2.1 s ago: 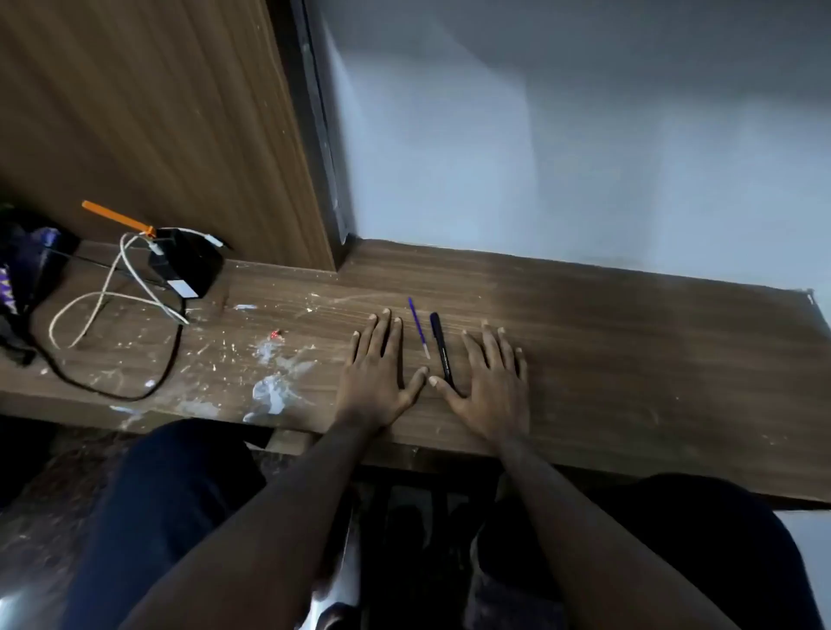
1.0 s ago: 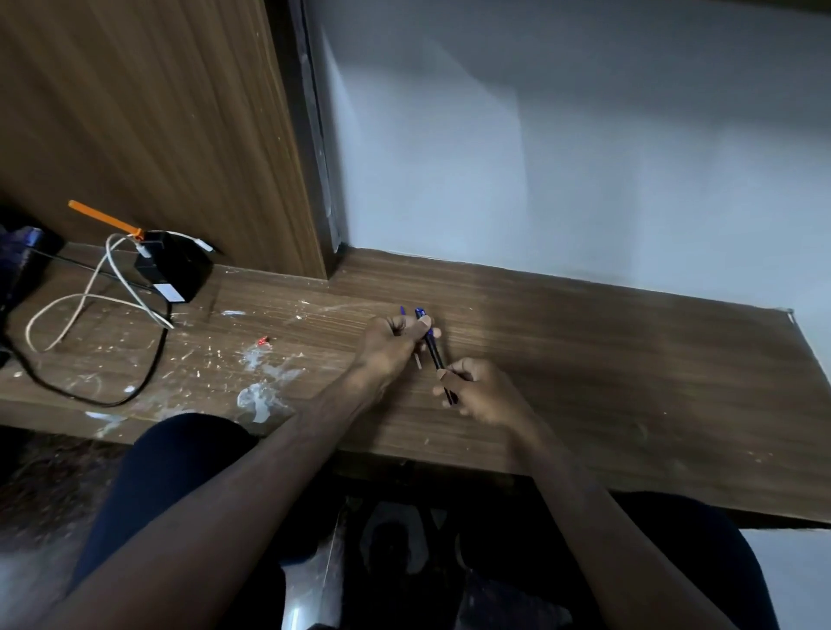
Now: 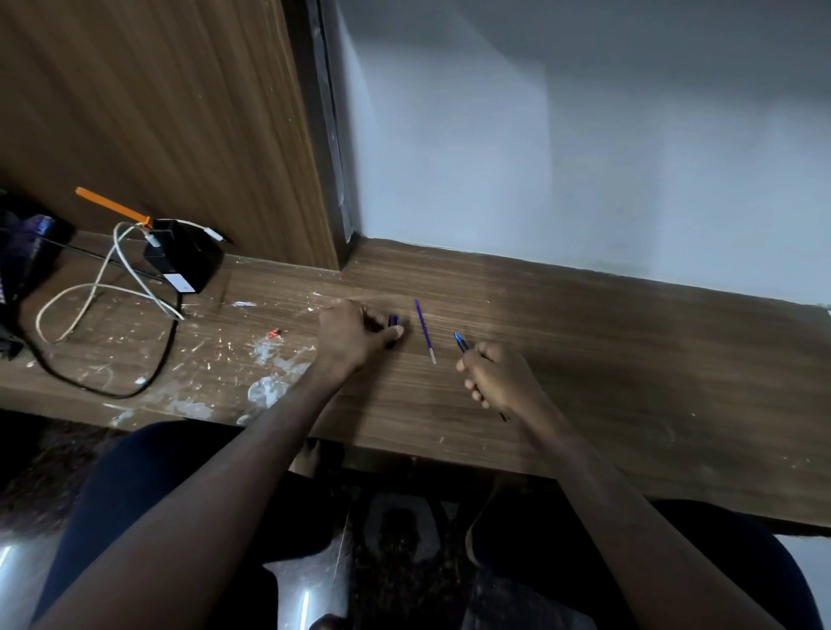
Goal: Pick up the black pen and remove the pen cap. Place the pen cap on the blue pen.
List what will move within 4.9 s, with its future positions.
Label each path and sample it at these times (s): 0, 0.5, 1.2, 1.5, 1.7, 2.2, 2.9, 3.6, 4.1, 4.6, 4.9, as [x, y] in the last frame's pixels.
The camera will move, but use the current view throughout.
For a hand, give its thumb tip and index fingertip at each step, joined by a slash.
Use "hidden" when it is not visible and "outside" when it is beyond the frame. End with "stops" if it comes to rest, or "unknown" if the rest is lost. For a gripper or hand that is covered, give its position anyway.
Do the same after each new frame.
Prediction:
black pen barrel: [486, 384] [464, 378] [458, 381] [460, 373] [453, 371] [456, 369] [457, 370] [474, 380] [477, 366] [492, 396] [500, 365]
black pen cap with blue clip: [393, 325] [405, 340] stops
black and blue pen tip section: [462, 343] [460, 331] [457, 334] [454, 327] [446, 326] [445, 323] [442, 323] [412, 303] [448, 350] [448, 338] [438, 350]
black ink cartridge: hidden hidden hidden hidden hidden hidden hidden hidden [458, 329] [466, 331] [492, 338]
left hand: [399, 330]/[388, 337] [422, 311]/[420, 332] [452, 329]/[460, 327] [449, 320]/[456, 318] [441, 316]/[450, 316] [439, 314]/[448, 314] [441, 311]/[450, 310] [410, 286]/[415, 298] [448, 333]/[449, 342] [447, 323]/[452, 326] [442, 330]/[442, 335]
right hand: [468, 360]/[460, 374] [453, 351]/[451, 352] [439, 360]/[452, 352] [441, 344]/[449, 354] [445, 354]/[446, 357] [436, 346]/[445, 346] [441, 337]/[442, 339] [454, 345]/[445, 356] [461, 330]/[446, 360] [469, 362]/[453, 374] [485, 348]/[472, 373]

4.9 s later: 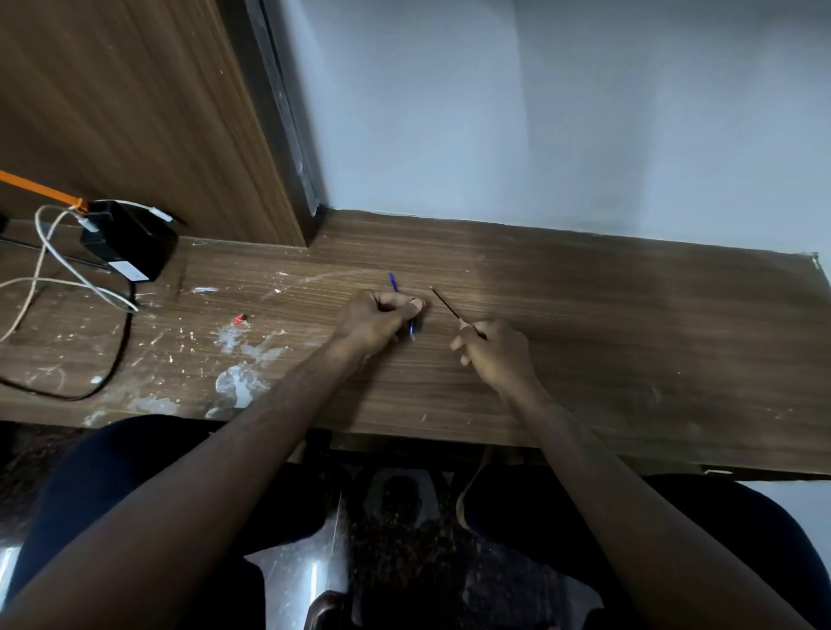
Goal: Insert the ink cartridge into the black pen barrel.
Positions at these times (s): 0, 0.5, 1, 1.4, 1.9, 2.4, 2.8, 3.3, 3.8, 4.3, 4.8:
black pen barrel: [480, 336] [487, 354] [475, 335] [476, 340] [437, 328] [437, 330] [433, 327] [436, 322] [427, 336] stops
black and blue pen tip section: [412, 326] [391, 348] [382, 346] [382, 346] [382, 346] [382, 346] [382, 346] [382, 346] [379, 339] [398, 269] [389, 261]
blue ink cartridge: [400, 300] [400, 300] [400, 300] [407, 305] [407, 270] [396, 247] [400, 254] [422, 283] [411, 294] stops
black ink cartridge: [452, 310] [430, 317] stops
left hand: [419, 303]/[419, 309] [398, 337]/[386, 334] [414, 298]/[395, 307] [417, 303]/[407, 299] [410, 268]/[409, 277] [400, 252]/[397, 252] [407, 260]/[403, 260] [405, 306]/[403, 292] [389, 345]/[359, 318] [402, 265]/[397, 254] [392, 256]/[380, 245]
right hand: [464, 320]/[452, 347] [481, 359]/[497, 348] [464, 337]/[471, 327] [470, 339]/[472, 333] [434, 330]/[441, 327] [431, 322]/[430, 312] [428, 318]/[426, 308] [432, 311]/[432, 303] [420, 324]/[424, 315] [423, 333]/[424, 324] [420, 332]/[422, 321]

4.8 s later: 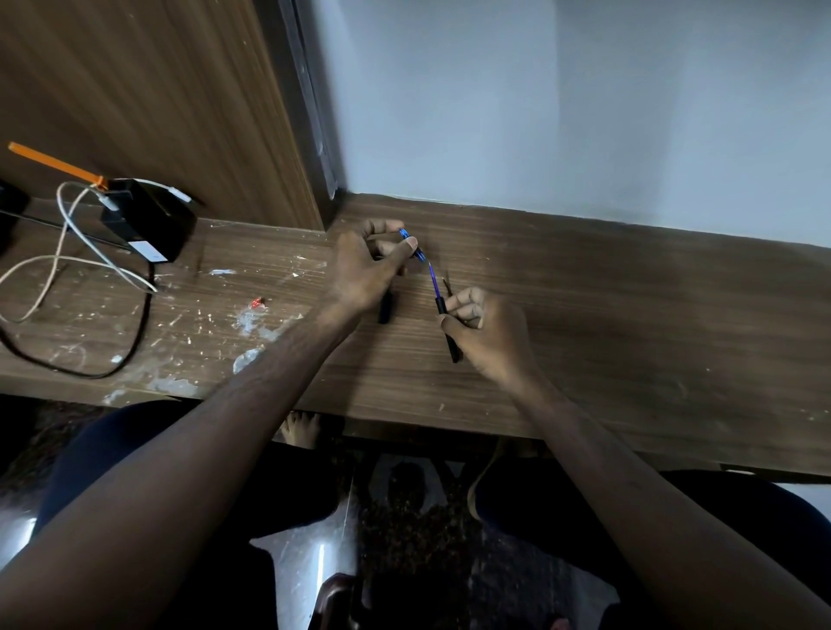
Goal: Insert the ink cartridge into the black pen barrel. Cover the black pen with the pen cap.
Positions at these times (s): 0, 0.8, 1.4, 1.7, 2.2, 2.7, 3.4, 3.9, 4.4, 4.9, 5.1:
black pen barrel: [449, 330] [453, 309] [468, 305] [465, 310] [461, 300] [458, 302] [463, 302] [462, 295] [457, 306] [469, 330] [470, 330]
black pen cap with blue clip: [386, 308] [386, 308] [386, 308] [386, 308] [386, 308] [386, 308] [386, 308] [386, 308] [386, 308] [389, 302] [403, 287]
black and blue pen tip section: [413, 246] [431, 268] [441, 268] [449, 277] [437, 267] [435, 264] [435, 264] [435, 257] [436, 272] [455, 278] [456, 279]
left hand: [414, 241]/[402, 230] [432, 263]/[426, 263] [439, 269]/[439, 267] [445, 282]/[450, 277] [436, 272]/[438, 265] [437, 269]/[439, 262] [435, 267]/[440, 260] [429, 249]/[442, 249] [422, 257]/[422, 276] [395, 311]/[377, 291] [403, 296]/[399, 276]
right hand: [441, 319]/[443, 309] [450, 307]/[447, 301] [451, 295]/[454, 295] [438, 297]/[453, 296] [455, 294]/[452, 298] [460, 285]/[454, 290] [453, 295]/[456, 296] [456, 289]/[451, 291] [454, 301]/[439, 313] [456, 310]/[446, 315] [456, 311]/[446, 312]

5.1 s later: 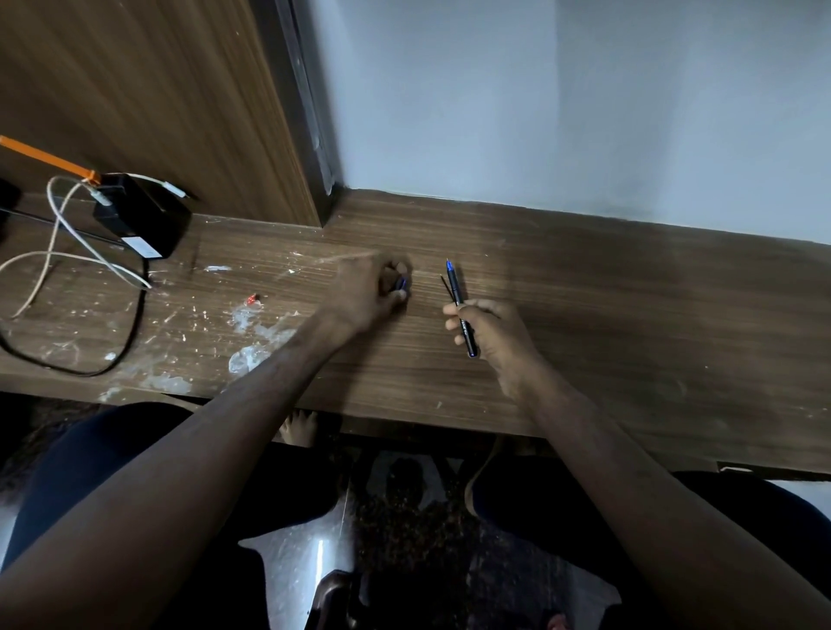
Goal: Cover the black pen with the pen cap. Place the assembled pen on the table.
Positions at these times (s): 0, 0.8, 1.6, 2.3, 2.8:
black pen barrel: [467, 327] [445, 314] [457, 317] [471, 309] [473, 326]
black pen cap with blue clip: [400, 283] [395, 248] [437, 280] [455, 271] [472, 284]
black and blue pen tip section: [453, 275] [420, 278] hidden hidden hidden
left hand: [400, 293]/[396, 272] [399, 240]/[384, 240] [433, 269]/[426, 269] [429, 276]/[428, 290] [433, 321]/[426, 300]
right hand: [454, 308]/[443, 309] [440, 309]/[441, 302] [450, 310]/[449, 308] [465, 299]/[458, 306] [458, 316]/[475, 314]

